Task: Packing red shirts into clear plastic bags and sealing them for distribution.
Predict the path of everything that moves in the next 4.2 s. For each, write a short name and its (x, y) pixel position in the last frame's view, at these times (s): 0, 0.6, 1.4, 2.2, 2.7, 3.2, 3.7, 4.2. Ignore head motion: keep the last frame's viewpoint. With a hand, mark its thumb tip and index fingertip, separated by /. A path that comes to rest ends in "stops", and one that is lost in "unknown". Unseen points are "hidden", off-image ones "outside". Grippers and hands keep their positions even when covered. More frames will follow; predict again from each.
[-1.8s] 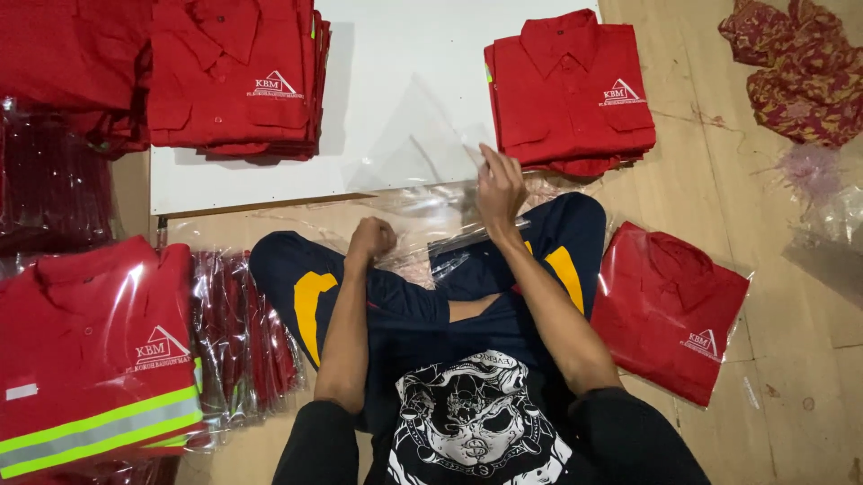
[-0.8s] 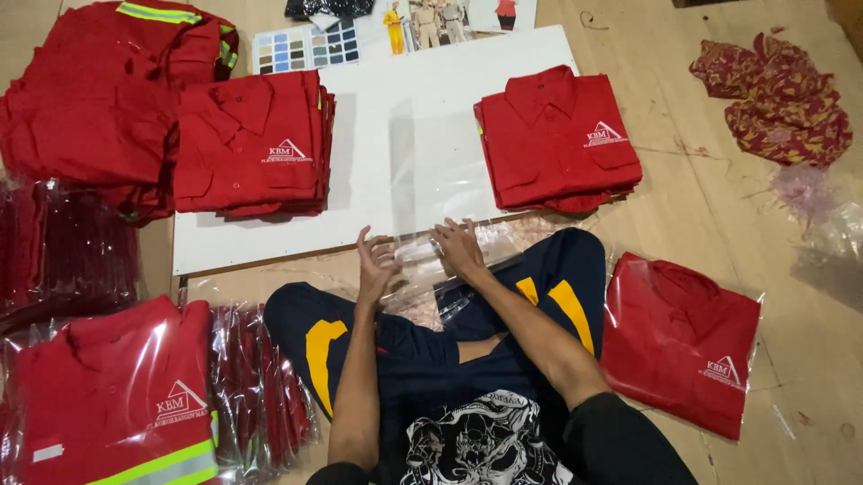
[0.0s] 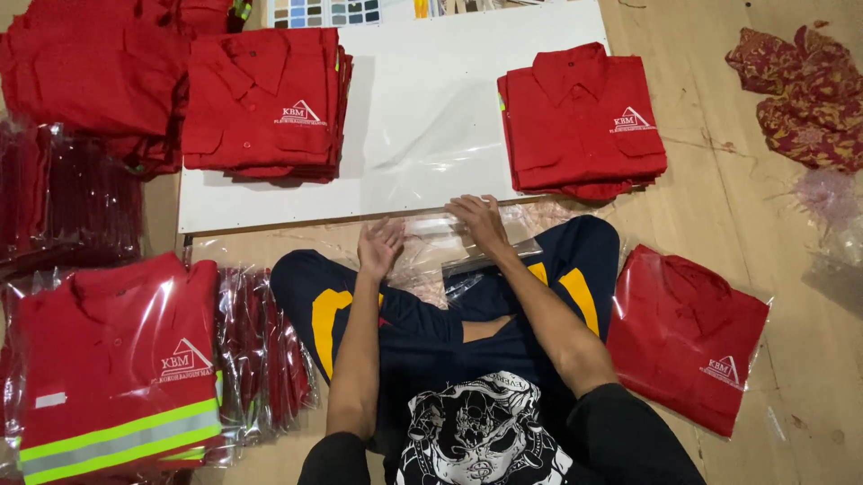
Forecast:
clear plastic bag: (438, 164) (436, 156) (427, 165) (440, 175) (434, 168) (451, 174) (475, 189) (468, 212)
left hand: (365, 221)/(386, 215) (382, 222)/(383, 214) (417, 224)/(423, 213) (434, 207)/(438, 198) (467, 216)/(467, 203) (488, 232)/(491, 224) (508, 280)/(510, 238) (448, 212)/(442, 193)
right hand: (462, 224)/(444, 208) (471, 202)/(459, 193) (457, 215)/(448, 197) (453, 217)/(456, 198) (450, 189)/(450, 162) (436, 191)/(435, 174) (434, 209)/(423, 161) (429, 237)/(421, 209)

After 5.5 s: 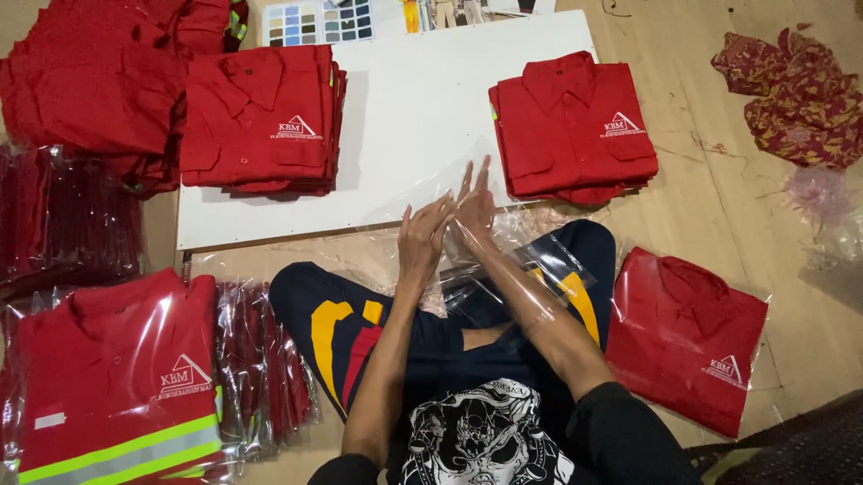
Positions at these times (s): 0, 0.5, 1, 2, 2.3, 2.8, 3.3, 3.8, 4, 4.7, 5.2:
clear plastic bag: (469, 236) (451, 222) (451, 214) (435, 181) (433, 190) (425, 175) (435, 180) (432, 172) (430, 172) (426, 177) (421, 176)
left hand: (453, 217)/(455, 202) (453, 206)/(460, 192) (434, 204)/(441, 190) (441, 259)/(453, 208) (452, 239)/(466, 216) (419, 218)/(435, 192) (393, 207)/(406, 185) (402, 207)/(404, 185) (395, 211)/(380, 191) (366, 233)/(360, 216) (367, 244)/(359, 231)
right hand: (453, 198)/(469, 163) (415, 248)/(420, 239) (428, 228)/(417, 222) (446, 222)/(450, 188) (452, 238)/(472, 205) (426, 248)/(427, 236) (434, 248)/(428, 232) (465, 224)/(469, 193) (467, 215)/(475, 180) (460, 222)/(471, 179) (458, 230)/(457, 215)

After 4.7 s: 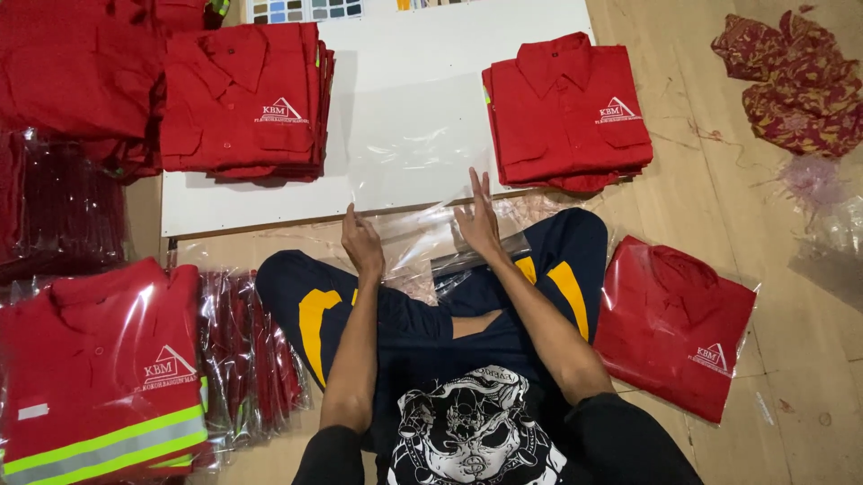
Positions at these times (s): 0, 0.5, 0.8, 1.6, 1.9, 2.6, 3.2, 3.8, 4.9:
clear plastic bag: (421, 164) (415, 161) (421, 165) (414, 164) (419, 159) (402, 159) stops
folded red shirt: (568, 110) (568, 110) (568, 110) (568, 110) (568, 110) (569, 114) (564, 130) (549, 140) (538, 170)
left hand: (360, 221)/(354, 204) (362, 232)/(353, 218) (364, 223)/(349, 210) (410, 193)/(419, 176) (417, 206)/(432, 180) (474, 208)/(471, 192) (489, 163)/(482, 164) (481, 175)/(469, 168) (513, 195)/(491, 152)
right hand: (457, 210)/(468, 165) (454, 218)/(454, 202) (471, 212)/(466, 184) (452, 219)/(447, 193) (446, 241)/(444, 236) (550, 167)/(556, 178) (523, 186)/(532, 196) (607, 185)/(615, 193) (546, 184)/(536, 163)

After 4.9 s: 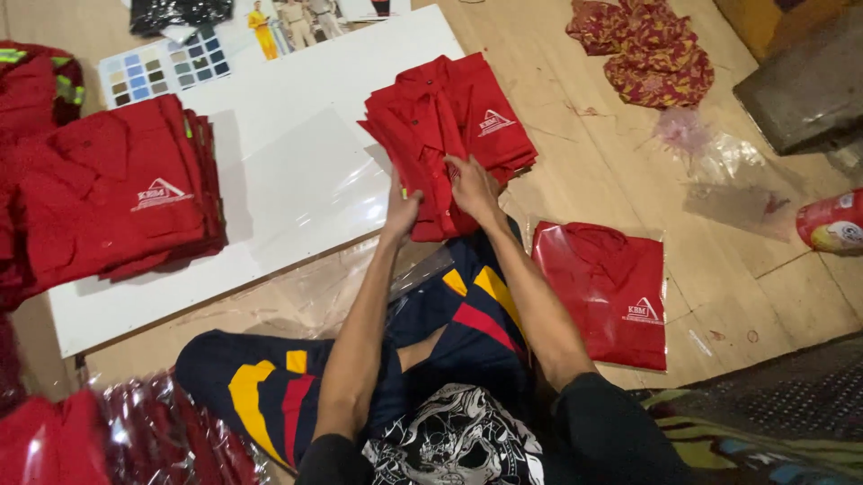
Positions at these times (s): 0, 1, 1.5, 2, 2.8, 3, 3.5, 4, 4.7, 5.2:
clear plastic bag: (321, 191) (321, 191) (324, 192) (322, 191) (335, 185) (333, 179) (319, 165) (326, 168) (326, 177) (334, 171)
folded red shirt: (429, 159) (394, 184) (397, 203) (406, 199) (418, 191) (419, 188) (423, 186) (426, 191) (363, 228) (383, 217)
left hand: (427, 192)/(397, 157) (371, 217)/(370, 196) (373, 273)/(374, 234) (373, 262)/(367, 225) (368, 243)/(372, 226) (345, 221)/(353, 205) (311, 160)/(323, 132) (347, 216)/(345, 198) (321, 191)/(323, 181) (331, 210)/(309, 168)
right hand: (458, 175)/(443, 158) (411, 193)/(413, 189) (421, 212)/(420, 206) (429, 208)/(432, 201) (442, 202)/(445, 191) (443, 202)/(444, 192) (449, 200)/(451, 188) (448, 206)/(448, 195) (432, 235)/(410, 227) (443, 223)/(419, 216)

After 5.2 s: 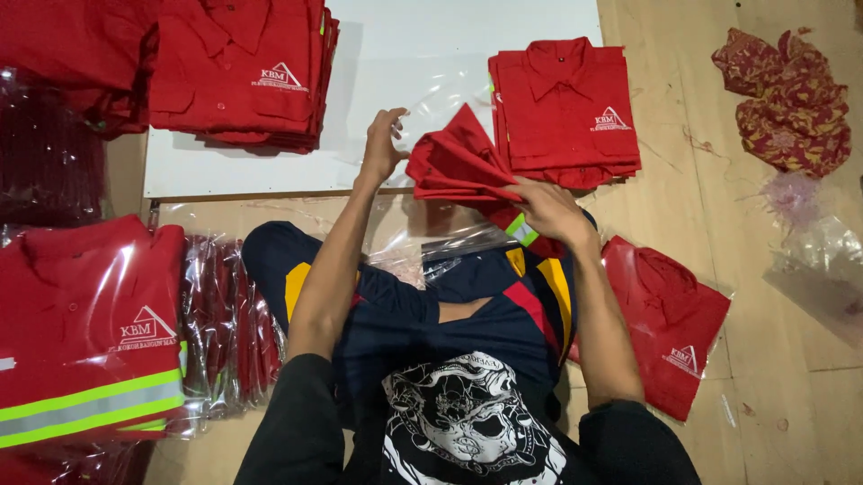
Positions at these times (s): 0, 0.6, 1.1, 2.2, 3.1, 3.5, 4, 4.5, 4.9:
clear plastic bag: (425, 121) (423, 120) (430, 117) (447, 131) (426, 142) (426, 137) (427, 141) (433, 137) (436, 132)
folded red shirt: (479, 178) (483, 167) (473, 178) (472, 162) (451, 165) (448, 160) (455, 165) stops
left hand: (412, 157)/(408, 108) (412, 127)/(410, 109) (439, 112)/(438, 107) (504, 172)/(512, 154) (434, 198)/(448, 200) (469, 149)/(415, 111) (437, 164)/(447, 125) (470, 151)/(464, 135) (497, 202)/(497, 181)
right hand: (520, 207)/(499, 192) (529, 199)/(509, 184) (517, 200)/(494, 190) (487, 195)/(493, 190) (464, 184)/(455, 169) (459, 186)/(455, 178) (472, 184)/(465, 168) (456, 192)/(457, 181) (467, 178)/(462, 148)

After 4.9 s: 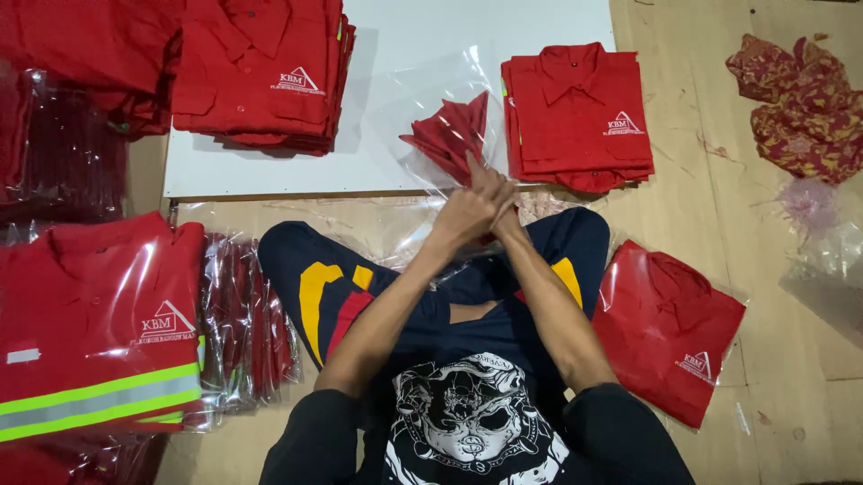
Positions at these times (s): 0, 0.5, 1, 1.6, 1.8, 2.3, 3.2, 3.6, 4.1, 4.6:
clear plastic bag: (438, 135) (429, 144) (437, 150) (438, 160) (445, 162) (446, 167) (447, 167) (442, 155) (439, 158) (437, 149)
folded red shirt: (461, 162) (451, 171) (453, 164) (446, 174) (449, 175) (450, 175) (448, 173) (442, 155) (439, 158) (437, 148)
left hand: (500, 203)/(500, 183) (393, 186)/(427, 192) (397, 186)/(417, 193) (406, 193)/(406, 191) (399, 200)/(399, 195) (392, 197)/(394, 190) (414, 195)/(396, 188) (397, 166)/(381, 167) (390, 191)/(382, 185) (396, 201)/(389, 189)
right hand: (471, 180)/(465, 150) (457, 184)/(451, 162) (440, 174)/(444, 148) (451, 159)/(471, 146) (478, 168)/(487, 148) (493, 179)/(495, 152) (457, 154)/(477, 135) (452, 219)/(450, 219) (450, 200)/(448, 211) (449, 197)/(454, 203)

